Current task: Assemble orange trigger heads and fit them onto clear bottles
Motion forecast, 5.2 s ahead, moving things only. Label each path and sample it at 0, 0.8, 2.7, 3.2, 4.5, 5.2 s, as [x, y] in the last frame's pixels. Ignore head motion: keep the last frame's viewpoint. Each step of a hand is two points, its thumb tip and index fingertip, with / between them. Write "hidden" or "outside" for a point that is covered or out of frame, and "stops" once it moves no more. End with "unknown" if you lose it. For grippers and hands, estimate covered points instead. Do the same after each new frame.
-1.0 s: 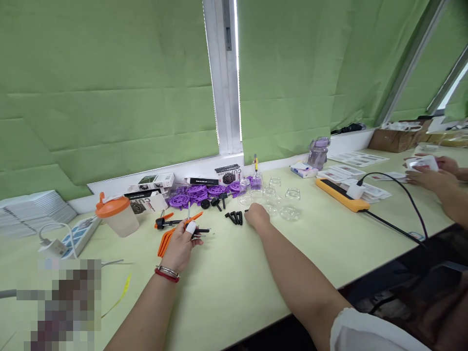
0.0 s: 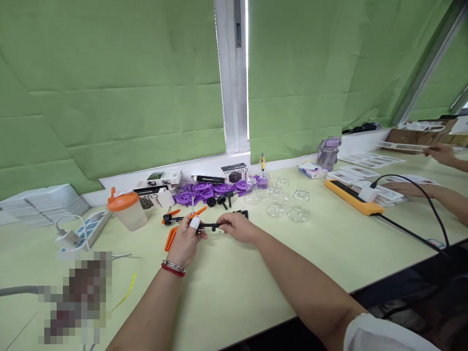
black trigger head with orange lever: [193, 224] [196, 225] [192, 214] [196, 214] [205, 217] [206, 216]
black plastic nozzle tube: [216, 226] [215, 228] [213, 233] [217, 236] [216, 242] [216, 242]
left hand: [200, 216]/[200, 217] [209, 229]/[201, 214] [210, 225]/[192, 204] [217, 241]/[195, 203] [217, 246]/[208, 204] [218, 247]/[214, 208]
right hand: [221, 227]/[217, 228] [220, 229]/[216, 231] [208, 226]/[207, 229] [208, 227]/[209, 230] [212, 233]/[212, 226] [214, 228]/[213, 227]

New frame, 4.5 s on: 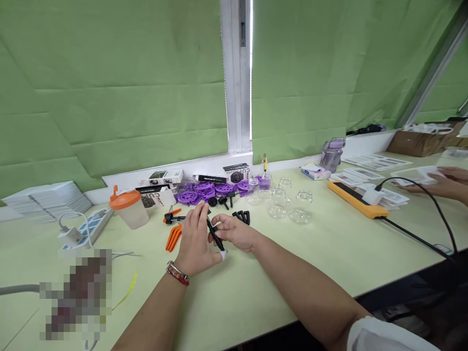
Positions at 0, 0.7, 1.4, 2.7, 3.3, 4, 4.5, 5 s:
black trigger head with orange lever: [207, 216] [208, 215] [215, 218] [200, 226] [202, 234] [213, 247] [215, 252] [216, 253]
black plastic nozzle tube: [218, 242] [218, 242] [222, 248] [191, 226] [194, 227] [209, 238] [211, 241] [213, 243]
small metal spring: hidden hidden hidden [216, 226] [217, 227] [221, 228] [216, 237] hidden
left hand: [218, 246]/[209, 204] [219, 247]/[216, 208] [221, 253]/[222, 212] [190, 223]/[197, 206] [196, 220]/[201, 221] [211, 228]/[215, 233] [214, 230]/[223, 238] [217, 233]/[222, 241]
right hand: [214, 233]/[213, 226] [216, 228]/[215, 227] [217, 228]/[222, 230] [225, 217]/[228, 212] [222, 233]/[219, 231] [220, 230]/[219, 229] [216, 240]/[214, 236] [217, 247]/[215, 241]

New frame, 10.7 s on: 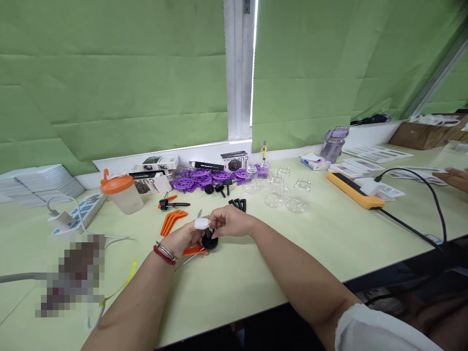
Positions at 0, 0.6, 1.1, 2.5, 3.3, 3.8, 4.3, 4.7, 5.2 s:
black trigger head with orange lever: [209, 241] [210, 240] [211, 240] [209, 240] [198, 203] [187, 214] [181, 208] [180, 192] [177, 198]
black plastic nozzle tube: [207, 232] [207, 231] [208, 230] hidden [209, 223] [207, 222] [198, 213] [191, 195] [188, 199]
slim metal tool: [200, 214] [200, 213] [202, 212] hidden hidden [190, 198] [173, 198] [163, 198] [167, 194]
left hand: [211, 222]/[213, 228] [210, 222]/[213, 232] [209, 221]/[200, 238] unknown
right hand: [213, 239]/[214, 229] [213, 239]/[212, 230] [213, 238]/[215, 229] [209, 237]/[208, 227] [202, 213]/[205, 227] [208, 226]/[212, 231] [204, 215]/[205, 216] [197, 197]/[200, 200] [193, 202]/[197, 204]

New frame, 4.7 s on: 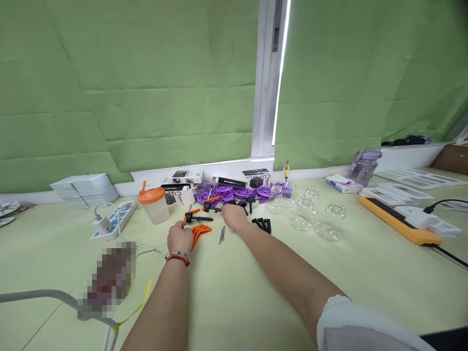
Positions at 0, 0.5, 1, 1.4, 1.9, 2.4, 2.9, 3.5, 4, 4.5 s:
orange trigger lever: [197, 228] [197, 228] [201, 227] [200, 227] [199, 227] [203, 217] [223, 224] [241, 227] [241, 238] [241, 243]
black round pump head: [250, 201] [250, 201] [253, 198] [249, 202] [250, 200] [237, 227] [237, 251] [234, 246] [234, 245] [237, 244]
slim metal tool: [189, 210] [193, 206] [194, 207] [193, 207] [193, 207] [195, 207] hidden hidden [241, 226] [238, 226]
left hand: [189, 228]/[186, 223] [196, 228]/[191, 225] [197, 228]/[193, 229] [196, 229]/[193, 229] [194, 228]/[191, 228] [201, 217]/[200, 213] [222, 220]/[219, 215] [234, 223]/[233, 221] [233, 230]/[233, 227] [234, 237]/[234, 218]
right hand: [222, 212]/[224, 215] [216, 216]/[219, 218] [251, 200]/[252, 191] [248, 206]/[249, 198] [248, 203]/[248, 196] [232, 234]/[235, 220] [231, 266]/[231, 244] [226, 258]/[235, 229] [226, 259]/[236, 239] [231, 255]/[237, 238]

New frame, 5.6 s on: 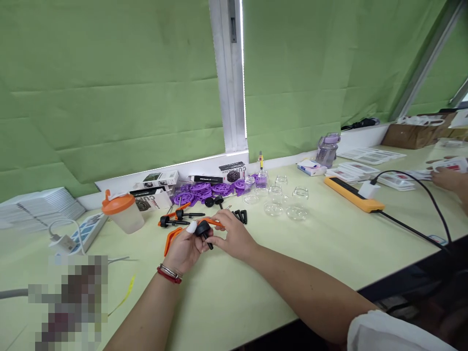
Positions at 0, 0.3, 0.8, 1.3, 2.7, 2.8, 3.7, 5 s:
orange trigger lever: [211, 221] [211, 222] [188, 215] [183, 215] [216, 231] [216, 231] [203, 222] [199, 216]
black round pump head: [203, 230] [206, 231] [182, 226] [176, 228] [207, 238] [207, 238] [194, 231] [192, 229]
thin metal pin: [199, 233] [199, 233] [199, 233] [197, 234] [205, 224] [205, 224] [208, 212] hidden
black plastic nozzle tube: [233, 217] [233, 217] [233, 217] [233, 217] hidden hidden hidden [215, 236]
left hand: [199, 219]/[210, 220] [204, 222]/[212, 218] [185, 218]/[183, 211] [181, 219]/[178, 213] [216, 241]/[216, 234] [216, 241]/[215, 235] [203, 224]/[202, 221] [195, 221]/[196, 220]
right hand: [208, 240]/[208, 221] [209, 239]/[210, 225] [215, 237]/[206, 232] [196, 250]/[197, 250] [208, 216]/[208, 214] [208, 215]/[208, 214] [221, 204]/[217, 203] [217, 238]/[217, 240]

